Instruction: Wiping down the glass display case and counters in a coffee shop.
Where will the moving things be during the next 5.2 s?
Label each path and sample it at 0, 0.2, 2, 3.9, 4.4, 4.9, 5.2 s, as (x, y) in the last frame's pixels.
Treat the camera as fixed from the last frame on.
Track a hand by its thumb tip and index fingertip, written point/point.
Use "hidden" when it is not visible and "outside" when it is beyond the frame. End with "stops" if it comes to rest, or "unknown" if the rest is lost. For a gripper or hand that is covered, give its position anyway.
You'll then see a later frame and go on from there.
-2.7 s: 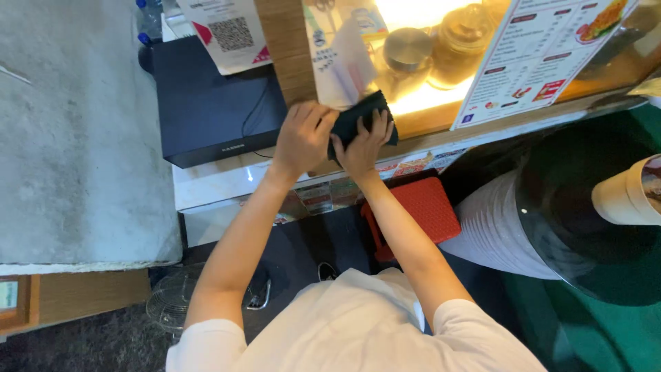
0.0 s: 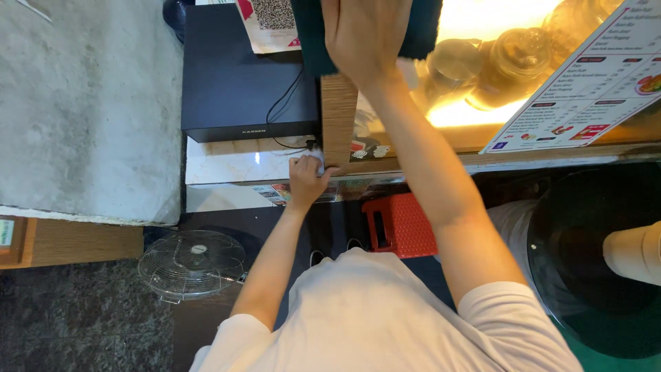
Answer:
dark green cleaning cloth: hidden (353, 101) (344, 14) outside (359, 114) (364, 35) (355, 136)
left hand: (337, 166)/(317, 168) (289, 162)/(278, 175) (332, 121)/(320, 81) outside (355, 131)/(349, 110) (363, 55)/(356, 20) (353, 150)/(347, 132)

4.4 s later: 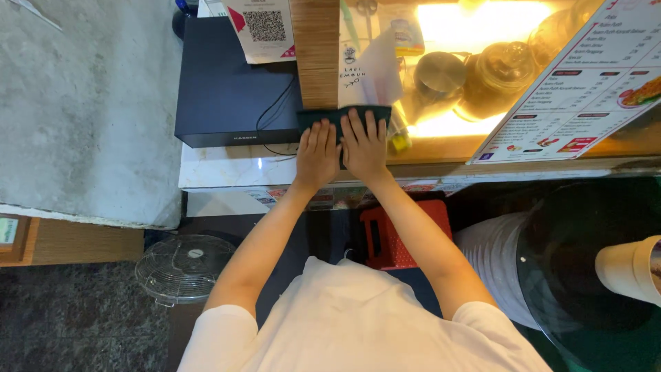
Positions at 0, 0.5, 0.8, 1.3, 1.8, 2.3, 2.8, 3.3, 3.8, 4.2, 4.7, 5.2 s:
dark green cleaning cloth: (344, 128) (342, 54) (341, 149) (344, 97) (339, 161) (344, 132) (350, 159) (351, 160) (353, 99) (352, 117) (346, 170) (391, 168)
left hand: (340, 144)/(334, 124) (342, 72)/(334, 41) (341, 163)/(335, 145) (342, 124)/(336, 96) (339, 177)/(336, 160) (343, 149)/(338, 132) (352, 178)/(347, 159) (347, 176)/(346, 158) (355, 120)/(342, 93) (352, 136)/(344, 113) (345, 185)/(337, 169) (381, 180)/(384, 166)

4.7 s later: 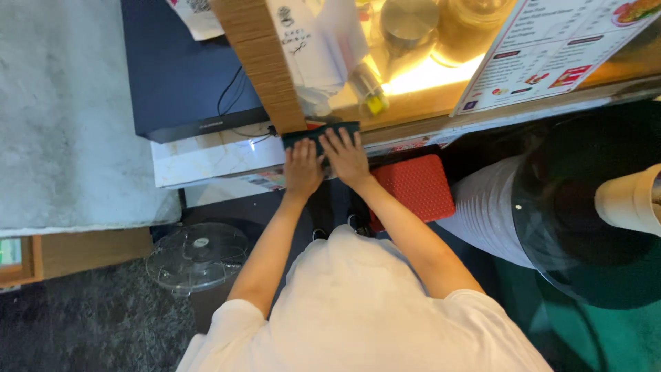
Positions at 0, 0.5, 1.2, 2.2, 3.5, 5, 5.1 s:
dark green cleaning cloth: (322, 139) (370, 131) (370, 131) (393, 130) (399, 124) (381, 107) (409, 74)
left hand: (325, 155)/(313, 140) (361, 145)/(362, 129) (360, 146)/(363, 129) (385, 140)/(388, 125) (386, 140)/(391, 122) (312, 110)/(289, 77) (304, 104)/(289, 78)
right hand: (326, 149)/(319, 135) (371, 141)/(371, 124) (376, 139)/(372, 126) (390, 140)/(394, 126) (387, 140)/(396, 119) (348, 112)/(352, 89) (367, 81)/(387, 47)

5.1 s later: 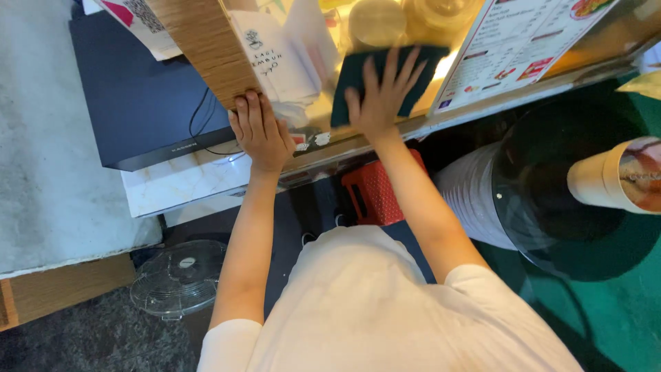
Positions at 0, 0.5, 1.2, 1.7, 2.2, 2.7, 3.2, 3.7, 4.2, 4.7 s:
dark green cleaning cloth: (385, 85) (382, 103) (393, 79) (380, 112) (342, 120) (395, 95) (381, 101) outside (338, 118) outside
left hand: (283, 122)/(264, 98) (276, 118)/(267, 99) (274, 120)/(265, 98) (276, 119)/(266, 99) (312, 134)/(279, 102) (408, 131)/(399, 91) (399, 125)/(381, 88) (401, 41)/outside (359, 139)/(337, 107) outside
right hand: (345, 94)/(361, 60) (345, 110)/(359, 82) (353, 91)/(372, 58) (346, 120)/(354, 103) (315, 132)/(306, 113) (367, 101)/(372, 76) (361, 104)/(366, 80) outside (324, 119)/(325, 96) outside

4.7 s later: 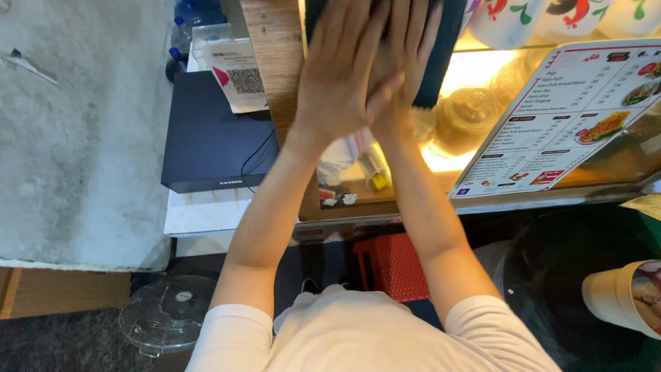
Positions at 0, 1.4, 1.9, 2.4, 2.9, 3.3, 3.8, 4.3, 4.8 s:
dark green cleaning cloth: (382, 43) (408, 22) (390, 130) (434, 54) (457, 51) (466, 70) (522, 3) outside (423, 145)
left hand: (403, 78)/(383, 22) (422, 47)/outside (408, 163)/(397, 117) (459, 96)/(450, 21) (484, 97)/(479, 21) (496, 109)/(497, 37) (550, 63)/outside (534, 54)/outside (438, 183)/(423, 139)

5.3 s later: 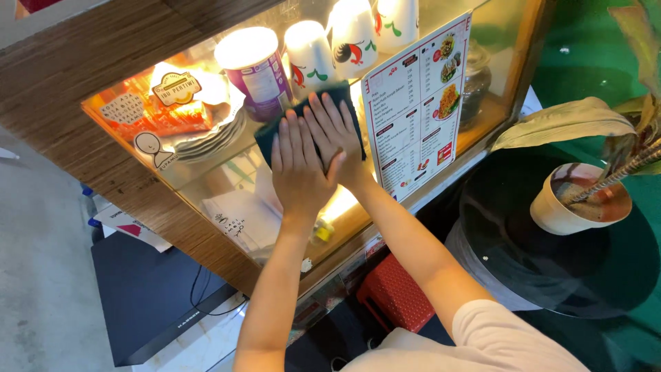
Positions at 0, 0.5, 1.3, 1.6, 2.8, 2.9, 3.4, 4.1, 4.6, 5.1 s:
dark green cleaning cloth: (310, 131) (341, 192) (314, 127) (323, 157) (307, 240) (295, 233) (293, 246) (245, 161) (284, 225) (283, 229)
left hand: (348, 154)/(305, 122) (364, 212)/(337, 188) (350, 149)/(309, 113) (356, 177)/(320, 146) (332, 259)/(300, 240) (322, 248)/(288, 227) (319, 255)/(286, 238) (277, 183)/(236, 154) (309, 235)/(277, 215) (308, 240)/(275, 220)
right hand: (309, 139)/(305, 112) (338, 194)/(336, 177) (312, 135)/(311, 99) (320, 166)/(322, 135) (303, 249)/(298, 230) (291, 237)/(286, 218) (289, 247)/(282, 230) (240, 165)/(236, 136) (281, 231)/(274, 208) (280, 232)/(272, 213)

